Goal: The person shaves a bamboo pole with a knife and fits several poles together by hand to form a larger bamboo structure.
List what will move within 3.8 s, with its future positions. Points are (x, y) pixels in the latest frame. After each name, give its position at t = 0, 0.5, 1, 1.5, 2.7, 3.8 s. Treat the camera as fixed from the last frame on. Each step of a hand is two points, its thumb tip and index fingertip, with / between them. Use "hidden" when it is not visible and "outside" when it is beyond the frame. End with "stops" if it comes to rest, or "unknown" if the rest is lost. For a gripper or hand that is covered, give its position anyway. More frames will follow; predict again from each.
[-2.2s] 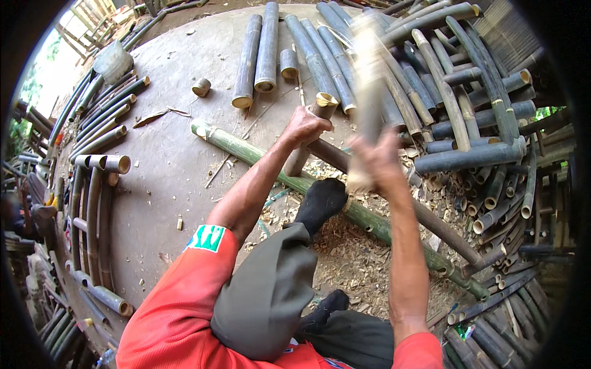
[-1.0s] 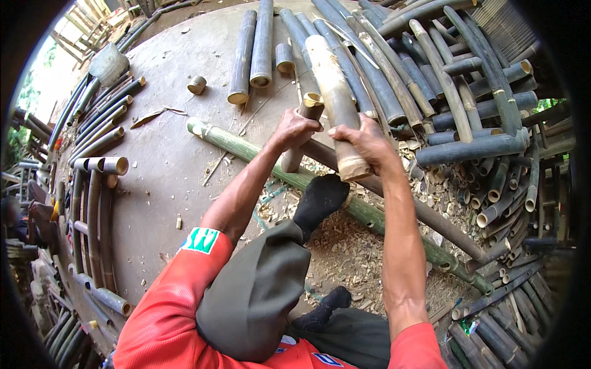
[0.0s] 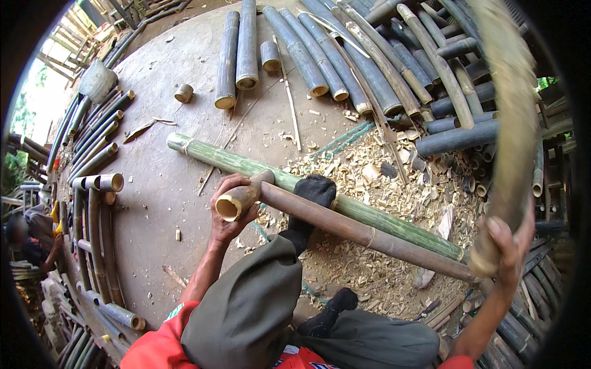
pale wooden club mallet: (513, 125) (530, 318) (441, 318) (432, 297) (435, 297) (437, 294)
green and brown bamboo frame with crosspieces: (356, 232) (347, 213) (335, 191) (344, 186) (353, 169) (353, 169)
long dark gray bamboo pole: hidden (507, 193) (507, 193) (507, 193) (524, 218) (506, 358)
left hand: (258, 207)/(248, 182) (209, 151)/(203, 138) (172, 115)/(177, 112) (247, 112)/(238, 91) (516, 245)/(510, 240) unknown
right hand: (498, 220)/(516, 178) (480, 344)/(497, 350) (400, 329)/(414, 334) (410, 293)/(419, 305) (408, 289)/(416, 299) (513, 247)/(508, 244)

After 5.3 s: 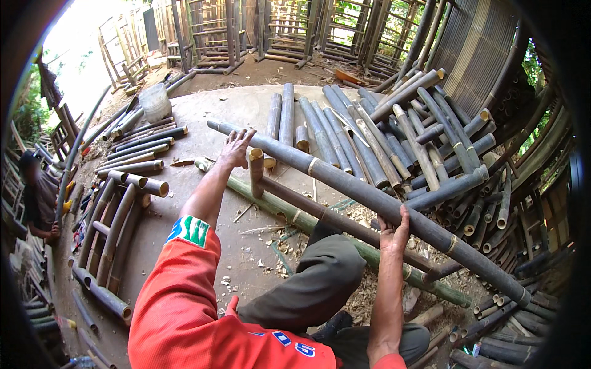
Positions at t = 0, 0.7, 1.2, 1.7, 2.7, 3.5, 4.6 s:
pale wooden club mallet: (423, 319) (423, 319) (423, 319) (423, 319) (423, 319) (410, 318) (480, 247)
long dark gray bamboo pole: (365, 194) (350, 194) (347, 190) (347, 194) (354, 201) (413, 212) (405, 211)
left hand: (244, 167)/(255, 131) (249, 166)/(252, 131) (246, 165)/(255, 134) (259, 153)/(268, 138) (261, 136)/(270, 129) (376, 207)/(383, 192) (377, 210)/(384, 195)
right hand: (405, 208)/(402, 207) (397, 211)/(393, 209) (398, 205)/(394, 206) (407, 211)/(401, 209) (394, 212)/(385, 213) (388, 318)/(405, 331) (475, 271)/(491, 252)

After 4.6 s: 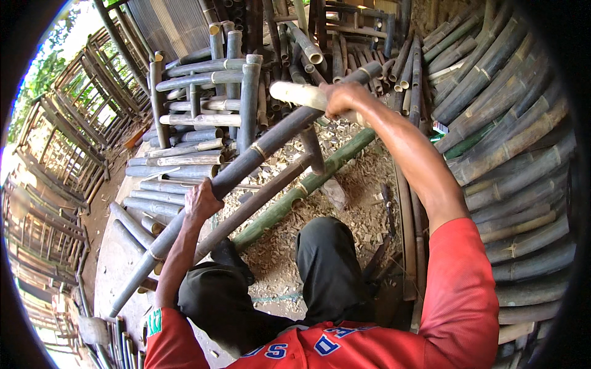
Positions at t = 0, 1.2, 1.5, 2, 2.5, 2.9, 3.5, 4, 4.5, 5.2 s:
pale wooden club mallet: (316, 98) (327, 105) (305, 69) (289, 97) (172, 164) (162, 234) (168, 217) (307, 125) (328, 209) (328, 209)
long dark gray bamboo pole: (242, 166) (241, 170) (234, 177) (230, 185) (195, 222) (191, 223) (193, 220) (223, 193) (210, 201) (223, 195)
left hand: (219, 201)/(209, 188) (224, 197)/(215, 185) (222, 201)/(213, 188) (223, 202)/(215, 191) (224, 196)/(222, 192) (227, 189)/(223, 185) (225, 183)/(216, 180) (223, 191)/(221, 186) (219, 202)/(214, 191) (222, 202)/(216, 195)
right hand: (331, 118)/(326, 87) (336, 122)/(347, 92) (315, 96)/(327, 65) (304, 122)/(306, 84) (194, 177)/(173, 140) (176, 240)/(153, 216) (173, 230)/(157, 197) (328, 144)/(322, 103) (356, 240)/(365, 222) (315, 55)/(335, 53)

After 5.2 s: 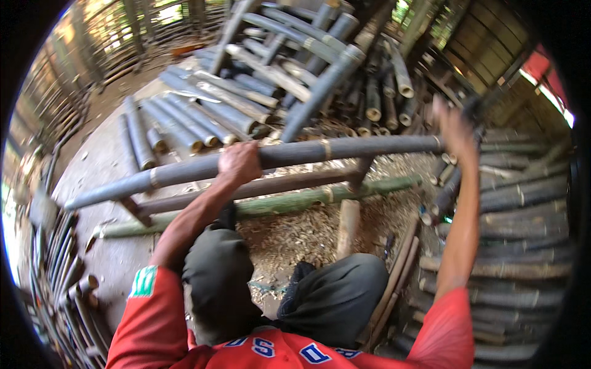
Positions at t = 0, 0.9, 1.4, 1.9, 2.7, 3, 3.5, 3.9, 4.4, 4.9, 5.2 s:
green and brown bamboo frame with crosspieces: (259, 189) (259, 189) (259, 189) (255, 185) (263, 184) (285, 186) (295, 110) (399, 112) (499, 145) (561, 187) (559, 232)
long dark gray bamboo pole: (259, 158) (235, 168) (233, 169) (293, 153) (318, 168) (326, 176) (358, 190) (458, 236) (564, 199) hidden hidden
left hand: (254, 164)/(251, 153) (107, 74)/(102, 58) (149, 152)/(144, 160) (143, 184)/(144, 183) (189, 171)/(195, 167) (172, 169)/(179, 164) (136, 94)/(173, 65) (544, 126)/(509, 49) unknown
right hand: (434, 103)/(442, 111) (380, 126)/(385, 140) (400, 80)/(404, 86) (369, 121)/(374, 131) (365, 193)/(375, 149) (379, 189)/(394, 163) (398, 236)/(442, 202) (421, 267)/(459, 265) (453, 283)/(489, 287) unknown

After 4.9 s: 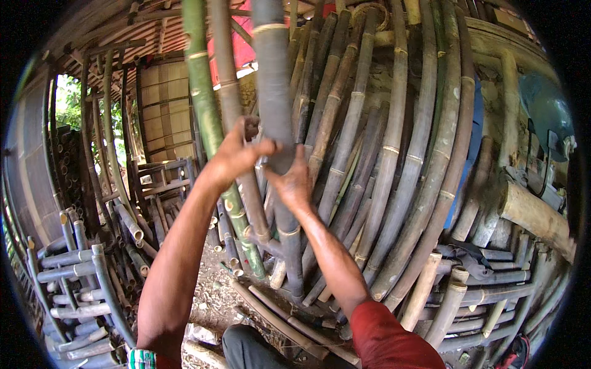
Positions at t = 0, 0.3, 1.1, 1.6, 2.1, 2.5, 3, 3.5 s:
green and brown bamboo frame with crosspieces: (235, 138) (280, 140) (321, 176) (320, 185) (348, 170) (341, 172) (332, 155) (347, 152)
long dark gray bamboo pole: (277, 125) (323, 135) (377, 180) (377, 174) (406, 157) (392, 175) (372, 157) (381, 154)
left hand: (271, 146)/(259, 125) (190, 280)/(185, 261) (131, 342)/(130, 339) (137, 336)/(137, 332) (133, 339)/(133, 336) (139, 335)/(139, 332) (140, 337)/(141, 335) (144, 337)/(144, 337)
right hand: (262, 165)/(286, 148) (304, 153)/(339, 139) (366, 155)/(386, 141) (370, 142)/(384, 132) (396, 114)/(411, 109) (382, 146)/(401, 138) (358, 146)/(387, 141) (372, 151)/(385, 146)

